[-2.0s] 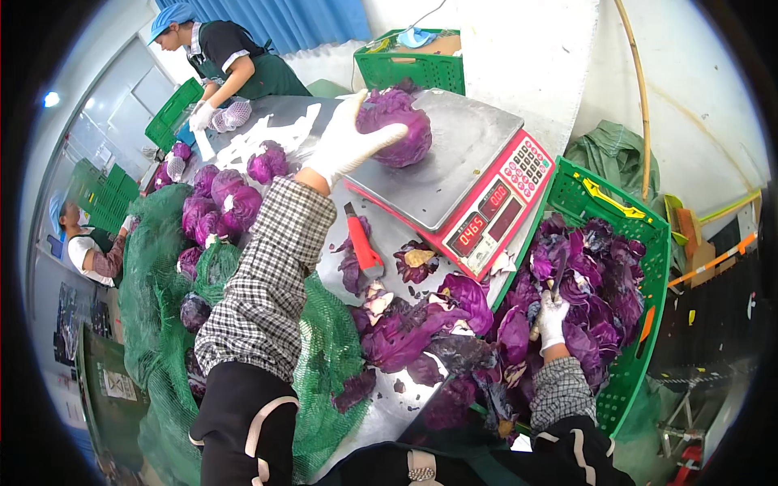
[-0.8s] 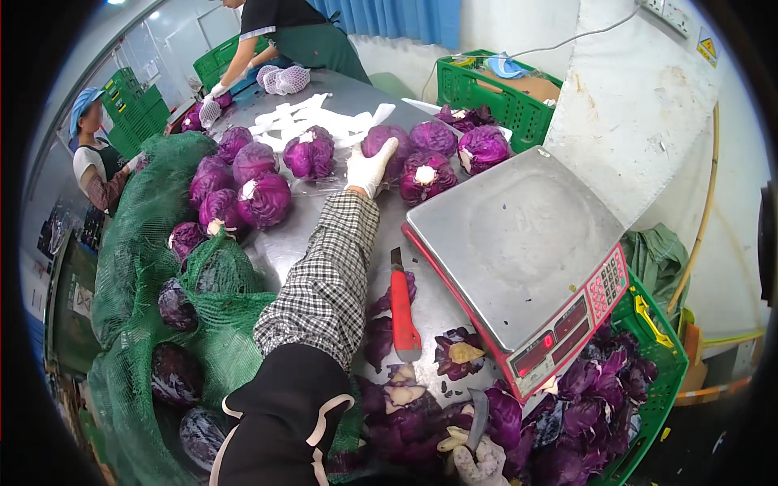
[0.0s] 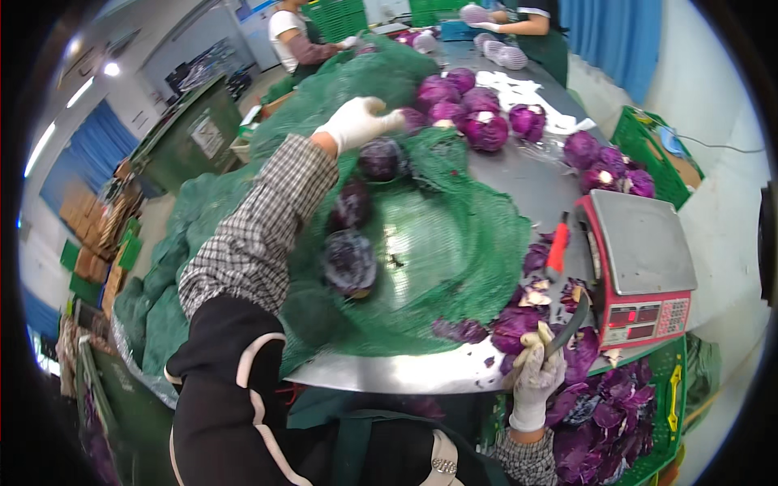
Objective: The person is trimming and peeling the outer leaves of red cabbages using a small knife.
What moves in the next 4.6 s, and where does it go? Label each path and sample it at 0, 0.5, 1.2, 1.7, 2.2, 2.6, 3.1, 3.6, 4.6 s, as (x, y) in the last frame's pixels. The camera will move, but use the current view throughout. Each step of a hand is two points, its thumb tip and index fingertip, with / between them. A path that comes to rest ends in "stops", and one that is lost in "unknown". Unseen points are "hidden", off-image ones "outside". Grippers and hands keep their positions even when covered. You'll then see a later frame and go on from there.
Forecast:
small curved knife: (565, 330) (482, 335) (348, 196) (436, 271) (506, 381) (489, 393) (504, 388) (522, 375) (530, 349)
large red cabbage: hidden hidden (290, 232) (319, 278) (471, 353) (483, 365) (489, 371) (504, 367) (448, 354)
green mesh sack: (401, 249) (343, 271) (355, 271) stops
left hand: (403, 120)/(378, 107) (337, 289)/(324, 249) (264, 236)/(258, 224) (299, 313)/(304, 220) (461, 376)/(494, 303) (464, 394)/(491, 315) (478, 396)/(502, 326) (497, 386)/(513, 323) (441, 369)/(445, 311)
right hand: (539, 346)/(538, 327) (467, 334)/(470, 320) (330, 225)/(334, 219) (391, 309)/(397, 283) (471, 406)/(477, 389) (476, 430)/(493, 419) (490, 407)/(501, 400) (507, 393)/(513, 390) (503, 379)/(507, 374)

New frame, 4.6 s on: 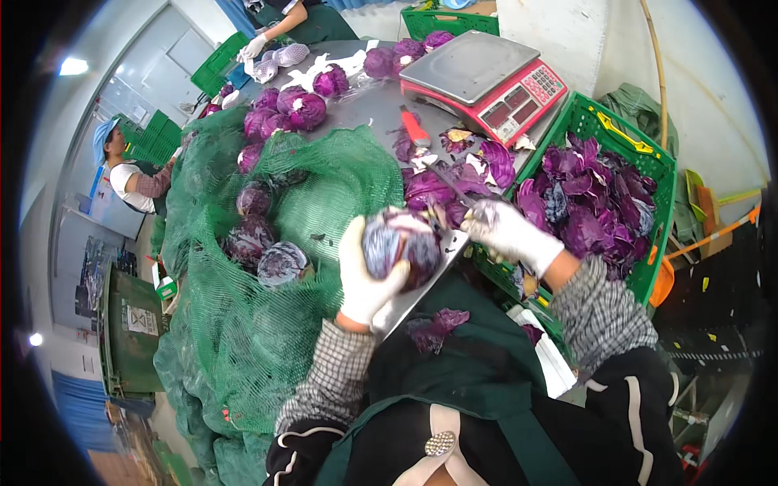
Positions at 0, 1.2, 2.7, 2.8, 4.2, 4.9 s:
small curved knife: (457, 192) (430, 194) (429, 226) (429, 227) hidden hidden
large red cabbage: (401, 248) (421, 248) (421, 249) (421, 249) (406, 252) (401, 250)
left hand: (410, 264)/(366, 221) (438, 275)/(400, 216) (445, 274)/(402, 217) (444, 273)/(403, 217) (431, 283)/(389, 221) (413, 278)/(377, 220)
right hand: (461, 228)/(465, 226) (448, 215)/(451, 219) (455, 258)/(452, 225) (455, 259)/(453, 226) (426, 252)/(421, 218) (456, 217)/(443, 205)

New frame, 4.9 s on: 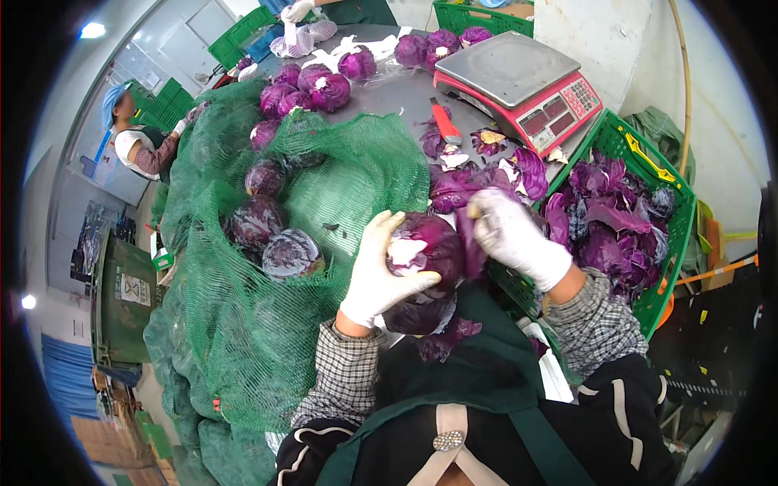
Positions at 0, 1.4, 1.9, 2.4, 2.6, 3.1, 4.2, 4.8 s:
small curved knife: hidden (432, 198) (469, 163) (444, 222) (420, 224) (607, 181) (455, 217) (462, 182)
large red cabbage: (424, 253) (438, 239) (425, 271) (424, 258) (416, 255) (407, 232) (455, 243) (457, 223)
left hand: (433, 284)/(402, 218) (463, 255)/(419, 199) (436, 313)/(397, 257) (427, 298)/(394, 227) (422, 287)/(390, 215) (393, 228)/(372, 204) (480, 267)/(432, 204) (482, 249)/(436, 196)
right hand: (484, 224)/(472, 210) (454, 222)/(456, 218) (485, 197)/(484, 204) (466, 256)/(457, 225) (443, 256)/(429, 233) (594, 217)/(600, 203) (484, 256)/(486, 221) (478, 207)/(478, 207)

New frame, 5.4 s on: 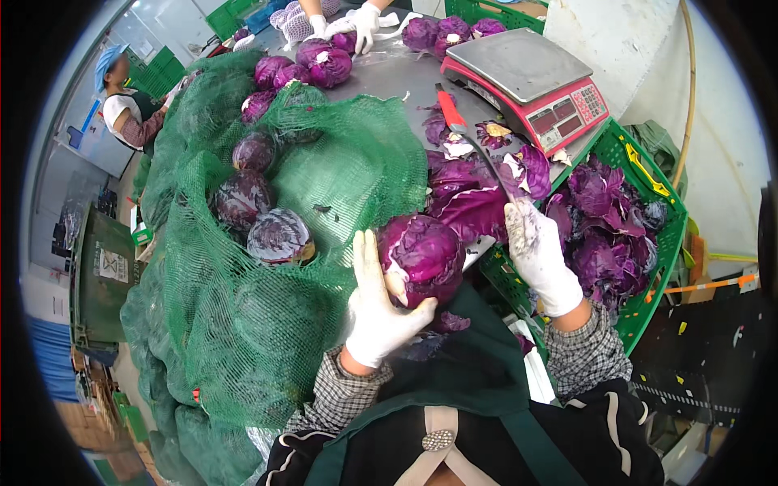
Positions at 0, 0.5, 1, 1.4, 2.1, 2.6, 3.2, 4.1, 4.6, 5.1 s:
small curved knife: (496, 174) (616, 189) (474, 230) (468, 192) (449, 228) (455, 216) hidden hidden (461, 205) (576, 233)
large red cabbage: (421, 259) (444, 257) (473, 254) (477, 260) (447, 266) (451, 255) (423, 263) (383, 252) (404, 276) (375, 223)
left hand: (429, 302)/(364, 233) (448, 296)/(408, 211) (477, 291)/(450, 204) (472, 297)/(455, 214) (438, 304)/(421, 217) (442, 293)/(430, 203) (431, 294)/(388, 224) (335, 245)/(360, 225) (340, 247)/(395, 232) (329, 222)/(377, 203)
right hand: (508, 210)/(505, 207) (613, 212)/(620, 199) (498, 255)/(496, 219) (490, 225)/(488, 220) (477, 259)/(473, 232) (479, 234)/(477, 222) (565, 194)/(567, 192) (564, 236)/(570, 234) (469, 271)/(465, 243) (560, 276)/(565, 267)

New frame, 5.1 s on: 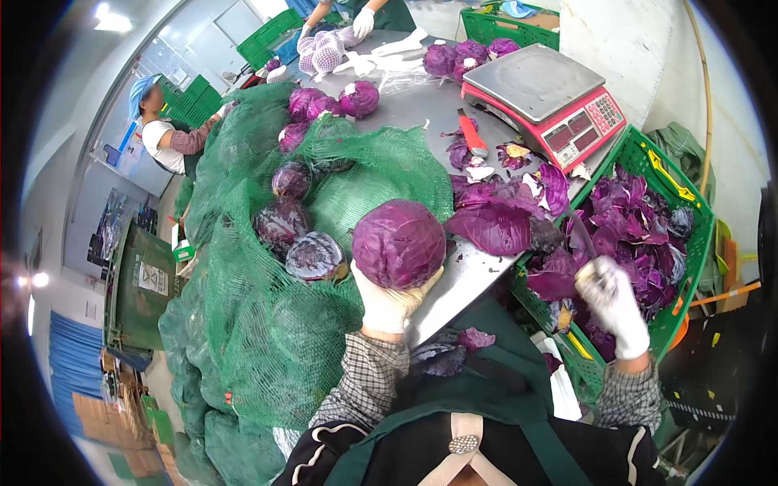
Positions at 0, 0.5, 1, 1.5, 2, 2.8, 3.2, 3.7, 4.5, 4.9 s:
small curved knife: (588, 245) (435, 235) (572, 234) (476, 235) (511, 212) (431, 215) (460, 266) (521, 194) (509, 186) (507, 194)
large red cabbage: (399, 245) (416, 265) (400, 250) (410, 258) (406, 244) (419, 244) (424, 224) (410, 207) (404, 96) (358, 99)
left hand: (356, 245)/(401, 227) (395, 260)/(422, 237) (375, 259)/(421, 242) (397, 261)/(442, 250) (354, 252)/(395, 225) (367, 256)/(416, 222) (377, 225)/(409, 205) (340, 212)/(379, 179) (402, 93)/(374, 88) (374, 94)/(334, 91)
right hand: (575, 288)/(579, 279) (463, 277)/(454, 252) (562, 273)/(567, 254) (474, 291)/(477, 276) (507, 275)/(511, 241) (448, 267)/(448, 242) (474, 302)/(477, 292) (514, 234)/(493, 208) (495, 215)/(495, 202) (495, 213)/(494, 205)

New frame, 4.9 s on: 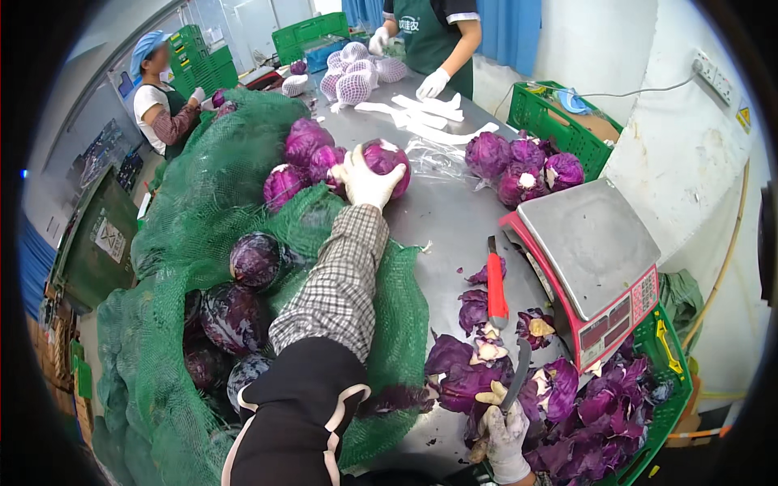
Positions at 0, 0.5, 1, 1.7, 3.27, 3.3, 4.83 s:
small curved knife: (515, 383) (521, 366) (416, 416) hidden (488, 386) (487, 385) (499, 375)
red cabbage with bluish outer leaves: (249, 380) (249, 380) (249, 380) (300, 394) (472, 431) (468, 430) (459, 456)
green mesh sack: (261, 358) (261, 358) (266, 390) (270, 396) stops
left hand: (402, 171)/(355, 145) (338, 176)/(306, 160) (256, 417)/(224, 360) (289, 396)/(285, 328) (469, 454)/(440, 388) (470, 452)/(440, 385) (465, 464)/(456, 426)
right hand: (494, 406)/(495, 385) (501, 394)/(502, 371) (401, 420)/(415, 394) (357, 404)/(367, 369) (493, 415)/(497, 405) (491, 412)/(497, 402) (514, 394)/(502, 384)

